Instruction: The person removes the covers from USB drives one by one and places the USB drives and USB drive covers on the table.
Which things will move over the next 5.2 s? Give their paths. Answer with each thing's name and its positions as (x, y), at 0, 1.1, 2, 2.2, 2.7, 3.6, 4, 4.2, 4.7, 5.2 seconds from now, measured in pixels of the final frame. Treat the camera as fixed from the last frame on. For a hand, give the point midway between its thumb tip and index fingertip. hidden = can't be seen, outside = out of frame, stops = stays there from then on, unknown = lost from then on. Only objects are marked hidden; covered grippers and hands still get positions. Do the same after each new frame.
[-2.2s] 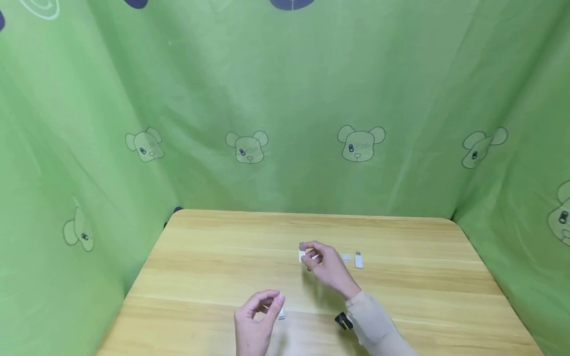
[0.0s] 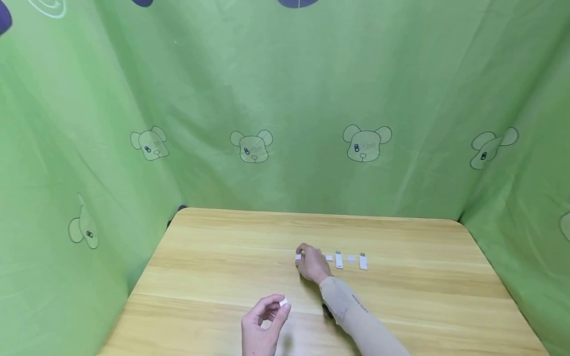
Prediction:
white USB drive cover: (283, 303) (288, 305) (287, 305) (287, 304) (286, 298) (283, 270) (287, 262) (288, 259) (289, 255) (291, 254)
left hand: (301, 298) (305, 300) (305, 301) (304, 300) (304, 295) (300, 268) (303, 262) (304, 260) (305, 255) (307, 255)
right hand: (309, 256) (313, 261) (322, 263) (323, 262) (331, 248) (342, 247) (345, 266) (345, 274) (348, 293) (349, 307)

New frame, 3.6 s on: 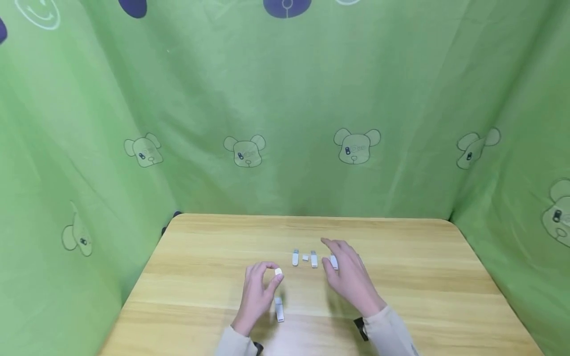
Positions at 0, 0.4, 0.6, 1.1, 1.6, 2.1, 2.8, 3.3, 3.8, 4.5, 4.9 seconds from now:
white USB drive cover: (278, 271) (282, 264) (283, 261) (284, 257) stops
left hand: (295, 270) (298, 263) (298, 261) (300, 257) (302, 257) (303, 259) (303, 255) (296, 243) (290, 256) (282, 292) (282, 305)
right hand: (335, 247) (338, 266) (338, 273) (341, 291) (342, 305) (340, 320) (345, 319) (349, 314) (340, 299) (307, 287) (295, 299)

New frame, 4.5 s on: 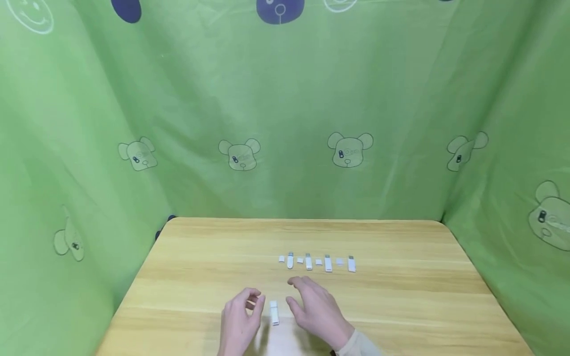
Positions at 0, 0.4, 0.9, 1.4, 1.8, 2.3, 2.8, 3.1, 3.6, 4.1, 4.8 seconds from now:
white USB drive: (274, 314) (274, 314) (273, 310) (273, 310) (274, 309) (280, 289) (289, 270) (290, 274) (288, 288) (284, 294) (280, 294)
white USB drive cover: (273, 305) (273, 305) (272, 304) (269, 304) (268, 303) (277, 283) (286, 263) (287, 267) (284, 280) (280, 285) (276, 285)
left hand: (277, 294) (277, 307) (277, 319) (279, 320) (281, 319) (280, 315) (291, 294) (295, 281) (299, 280) (295, 284) (290, 283)
right hand: (302, 289) (290, 300) (285, 308) (288, 311) (289, 310) (292, 295) (302, 274) (302, 280) (298, 295) (295, 303) (293, 303)

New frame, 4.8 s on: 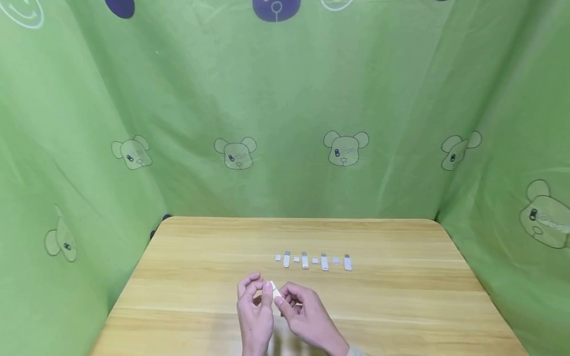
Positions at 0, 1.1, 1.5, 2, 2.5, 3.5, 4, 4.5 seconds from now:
white USB drive: (276, 294) (296, 286) (296, 275) (291, 261) (282, 252) (268, 252) (266, 255) (264, 256)
white USB drive cover: (272, 285) (230, 258) (247, 277) (252, 288) (254, 294) hidden hidden hidden
left hand: (286, 283) (241, 260) (262, 276) (267, 285) (268, 291) (266, 296) stops
right hand: (289, 303) (308, 302) (309, 278) (302, 262) (295, 254) (281, 250) (278, 253) (279, 258)

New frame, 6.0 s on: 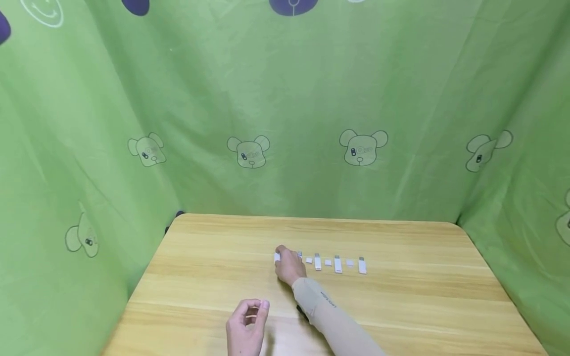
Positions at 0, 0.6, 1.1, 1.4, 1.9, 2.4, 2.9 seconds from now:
white USB drive cover: hidden (266, 291) (258, 265) (262, 257) (268, 256) stops
left hand: (281, 300) (280, 288) (271, 265) (276, 255) (281, 255) (280, 257) (278, 252)
right hand: (290, 255) (302, 237) (316, 231) (316, 243) (322, 268) (344, 280) (366, 280)

